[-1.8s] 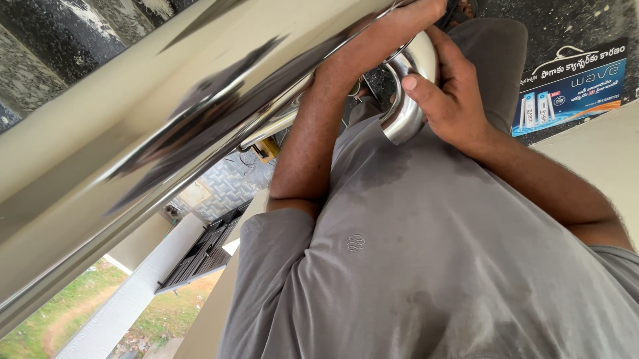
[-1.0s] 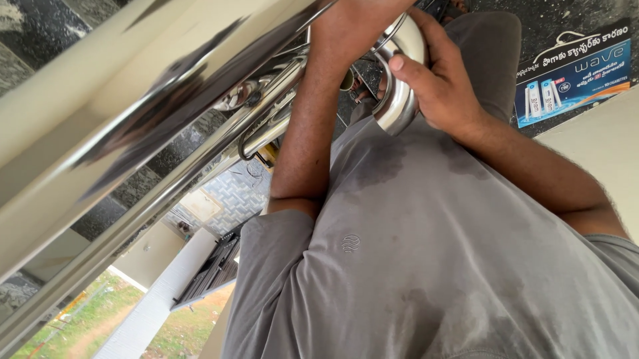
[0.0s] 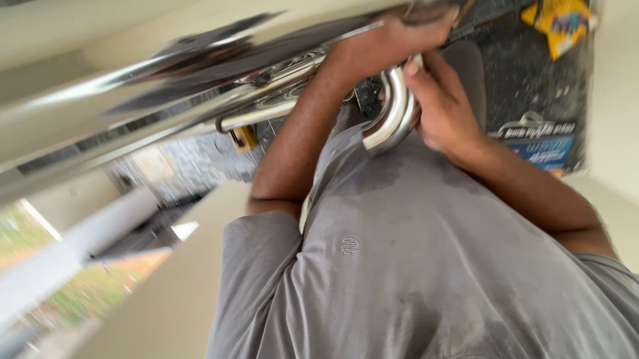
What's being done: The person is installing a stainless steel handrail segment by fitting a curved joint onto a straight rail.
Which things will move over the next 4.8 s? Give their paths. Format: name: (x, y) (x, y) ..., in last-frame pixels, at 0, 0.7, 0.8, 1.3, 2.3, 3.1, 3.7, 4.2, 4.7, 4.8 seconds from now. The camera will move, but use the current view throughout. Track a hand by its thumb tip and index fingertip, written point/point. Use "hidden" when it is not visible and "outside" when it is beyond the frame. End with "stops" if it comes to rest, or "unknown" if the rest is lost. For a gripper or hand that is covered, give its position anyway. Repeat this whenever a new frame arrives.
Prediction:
long curved stainless steel pipe bend: (397, 113) (397, 101) (401, 109) (398, 109) (392, 109) (388, 104) (387, 106) (422, 97) outside outside
left hand: (430, 25)/(443, 9) (441, 18)/(426, 16) (441, 22)/(430, 17) (436, 21)/(414, 24) (427, 22)/(416, 18) (424, 20)/(414, 14) (420, 30)/(404, 30) (419, 29)/(423, 2) (429, 21)/outside (432, 22)/outside
right hand: (415, 64)/(394, 46) (406, 58)/(390, 55) (408, 58)/(395, 54) (405, 56)/(395, 50) (399, 57)/(392, 56) (398, 55)/(392, 54) (391, 69)/(390, 54) (429, 64)/(419, 35) outside outside

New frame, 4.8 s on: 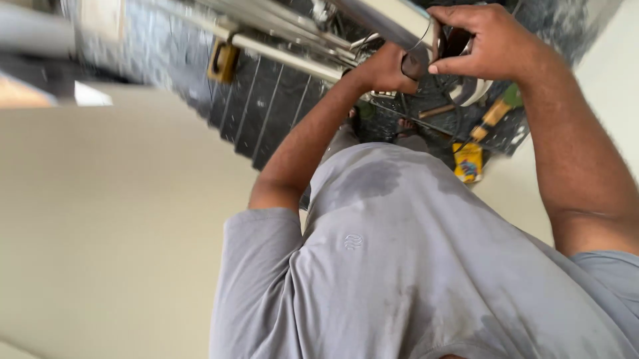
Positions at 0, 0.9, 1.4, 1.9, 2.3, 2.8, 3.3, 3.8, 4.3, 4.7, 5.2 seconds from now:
long curved stainless steel pipe bend: (474, 85) (497, 74) (485, 106) (493, 70) (488, 67) (487, 89) (486, 111) (482, 76) (473, 69) (464, 64) (453, 56)
short stainless steel elbow fitting: hidden (426, 120) (426, 120) (429, 102) (401, 153) (421, 118) (351, 152) (368, 126) (366, 109) (373, 102) (370, 89)
left hand: (412, 88)/(426, 41) (405, 82)/(422, 75) (398, 74)/(417, 68) (396, 63)/(428, 65) (396, 120)/(389, 106) (403, 83)/(425, 81) (333, 139)/(332, 133) (359, 109)/(363, 108) (376, 99)/(366, 84) (394, 104)/(378, 81) (387, 84)/(375, 65)
right hand: (434, 75)/(432, 16) (436, 84)/(410, 32) (425, 102)/(425, 50) (432, 77)/(426, 41) (437, 70)/(436, 36) (435, 97)/(443, 56) (438, 105)/(445, 70) (416, 78)/(425, 40) (394, 95)/(381, 67) (419, 86)/(381, 57) (413, 70)/(380, 66)

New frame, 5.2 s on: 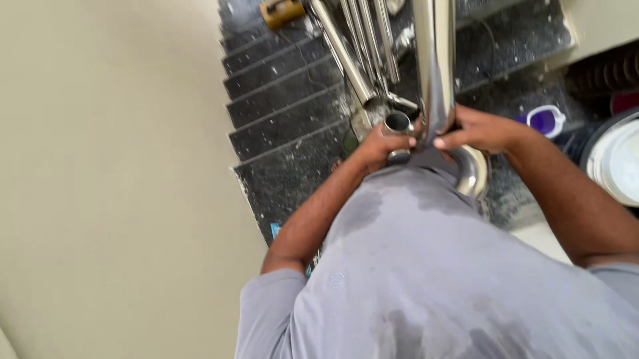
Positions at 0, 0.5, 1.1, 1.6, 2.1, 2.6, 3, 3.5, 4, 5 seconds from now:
long curved stainless steel pipe bend: (472, 168) (472, 165) (475, 155) (479, 156) (481, 154) (480, 152) (479, 152) (478, 152) (479, 150) (492, 169)
short stainless steel elbow fitting: (397, 137) (401, 130) (392, 126) (405, 125) (401, 131) (400, 134) (398, 133) (398, 132) (398, 133) hidden
left hand: (413, 144)/(415, 124) (415, 130)/(416, 116) (386, 123)/(394, 117) (401, 129)/(413, 116) (404, 141)/(412, 119) (408, 144)/(410, 122) (406, 144)/(409, 121) (407, 148)/(409, 122) (373, 126)/(407, 119) (405, 160)/(423, 143)
right hand: (442, 151)/(421, 128) (433, 136)/(426, 111) (435, 143)/(418, 122) (443, 149)/(423, 127) (442, 149)/(422, 128) (440, 146)/(419, 117) (444, 148)/(425, 127) (445, 148)/(426, 128) (442, 145)/(423, 128) (438, 151)/(438, 139)

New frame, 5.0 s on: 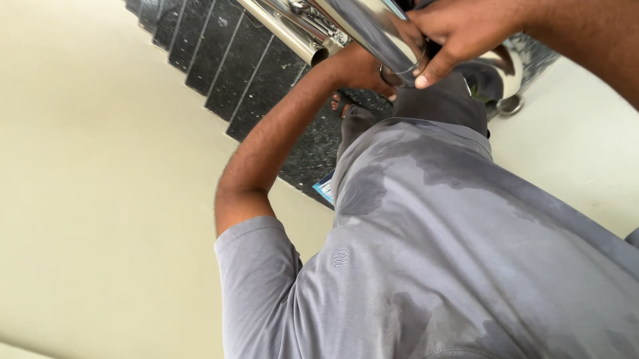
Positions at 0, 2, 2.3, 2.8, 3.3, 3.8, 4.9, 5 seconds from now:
long curved stainless steel pipe bend: (502, 70) (475, 74) (404, 116) (337, 101) (324, 72) (327, 56) (334, 37) (336, 37)
left hand: (392, 102)/(403, 67) (389, 56)/(397, 20) (381, 60)/(388, 38) (371, 40)/(377, 17) (377, 55)/(369, 50) (380, 39)/(369, 27) (395, 16)/(396, 1) (399, 15)/(398, 3)
right hand: (422, 87)/(417, 62) (475, 39)/(470, 33) (414, 92)/(413, 77) (352, 103)/(345, 75) (348, 74)/(343, 58) (347, 63)/(346, 40) (355, 40)/(355, 19) (358, 41)/(357, 21)

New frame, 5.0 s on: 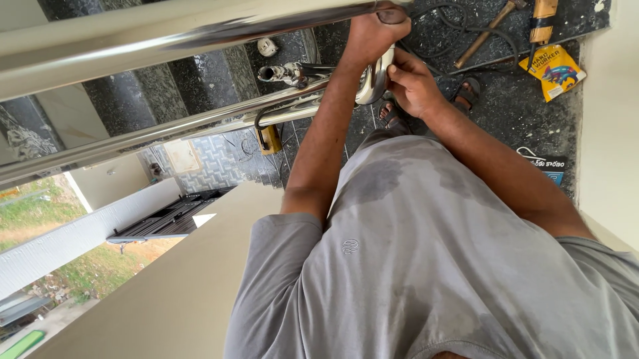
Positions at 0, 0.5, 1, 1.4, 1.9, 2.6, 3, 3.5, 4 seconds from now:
left hand: (404, 22)/(396, 18) (401, 24)/(388, 19) (399, 24)/(386, 22) (400, 24)/(388, 27) (405, 29)/(393, 32) (404, 33)/(393, 29) (399, 41)/(397, 29) (415, 31)/(409, 18) (415, 28)/(406, 9)
right hand: (390, 66)/(378, 57) (385, 62)/(373, 50) (390, 60)/(374, 44) (394, 49)/(374, 47) (389, 52)/(373, 52) (390, 51)/(373, 50) (384, 54)/(366, 57) (389, 53)/(371, 53) (389, 48)/(371, 55)

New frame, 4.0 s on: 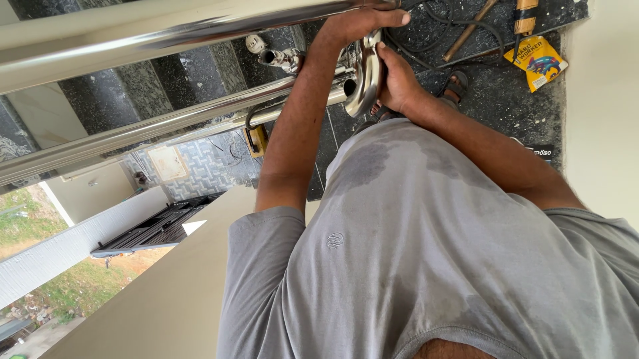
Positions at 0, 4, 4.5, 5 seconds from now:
long curved stainless steel pipe bend: (367, 85) (362, 91) (416, 105) (471, 106)
short stainless steel elbow fitting: (370, 42) (360, 59) (418, 54) (491, 52)
right hand: (381, 42)/(363, 51) (367, 42)/(357, 52) (416, 71)/(406, 76) (487, 65)/(469, 69)

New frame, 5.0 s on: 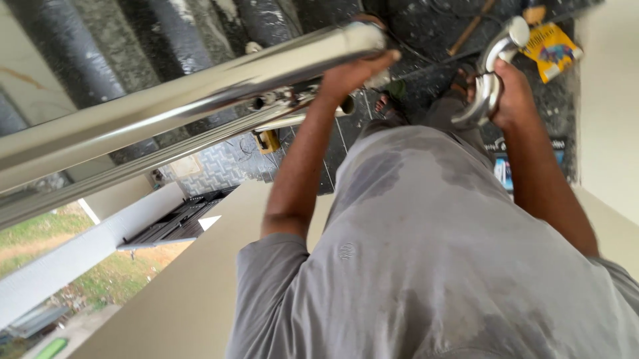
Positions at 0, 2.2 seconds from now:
left hand: (395, 57)/(383, 46) (347, 65)/(313, 43)
right hand: (500, 58)/(481, 63) outside

